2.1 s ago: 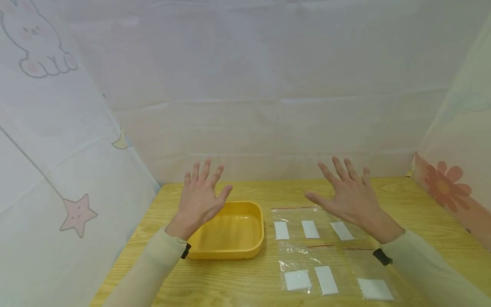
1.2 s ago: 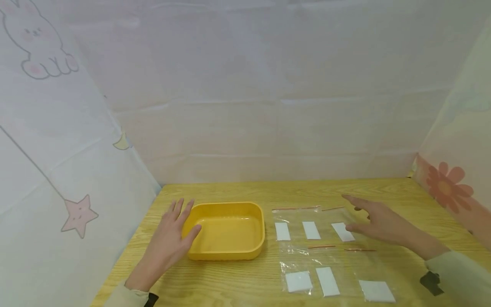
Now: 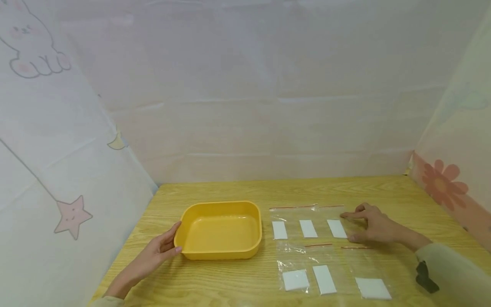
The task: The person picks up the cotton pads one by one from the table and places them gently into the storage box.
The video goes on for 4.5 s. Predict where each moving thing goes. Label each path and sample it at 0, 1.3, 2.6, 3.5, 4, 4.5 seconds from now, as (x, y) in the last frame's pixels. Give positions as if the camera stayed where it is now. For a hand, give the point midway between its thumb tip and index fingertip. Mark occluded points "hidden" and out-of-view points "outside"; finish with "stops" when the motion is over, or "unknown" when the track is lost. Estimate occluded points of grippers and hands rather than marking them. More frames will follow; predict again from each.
cotton pad in clear zip bag: (337, 223) (336, 221) (271, 198) (222, 222) (219, 229) (218, 233)
right hand: (351, 228) (346, 226) (280, 202) (226, 222) (222, 230) (222, 235)

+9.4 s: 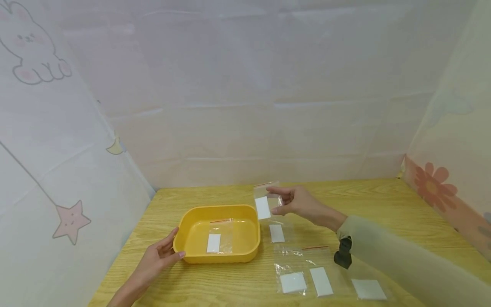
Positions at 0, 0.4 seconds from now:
cotton pad in clear zip bag: (268, 201) (245, 209)
right hand: (274, 201) (248, 208)

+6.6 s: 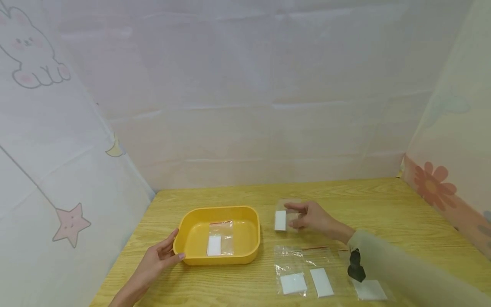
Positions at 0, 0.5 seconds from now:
cotton pad in clear zip bag: (287, 216) (275, 208)
right hand: (291, 215) (280, 207)

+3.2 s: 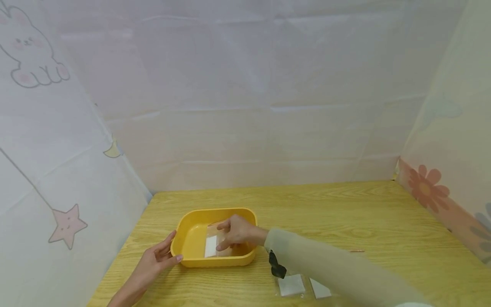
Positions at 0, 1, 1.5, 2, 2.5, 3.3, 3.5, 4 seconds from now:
cotton pad in clear zip bag: hidden (362, 280) (355, 270) (343, 253) (343, 251) (345, 248) (351, 242) (351, 240)
right hand: (221, 241) (331, 258) (366, 274) (354, 255) (358, 257) (359, 254) (358, 248) (357, 239)

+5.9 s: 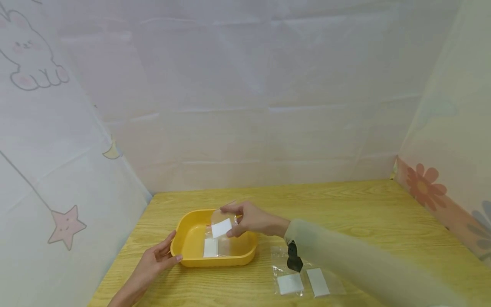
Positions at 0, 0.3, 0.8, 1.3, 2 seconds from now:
cotton pad in clear zip bag: (223, 223) (218, 229) (215, 239) stops
right hand: (227, 223) (220, 230) (218, 238) (221, 239) (258, 220)

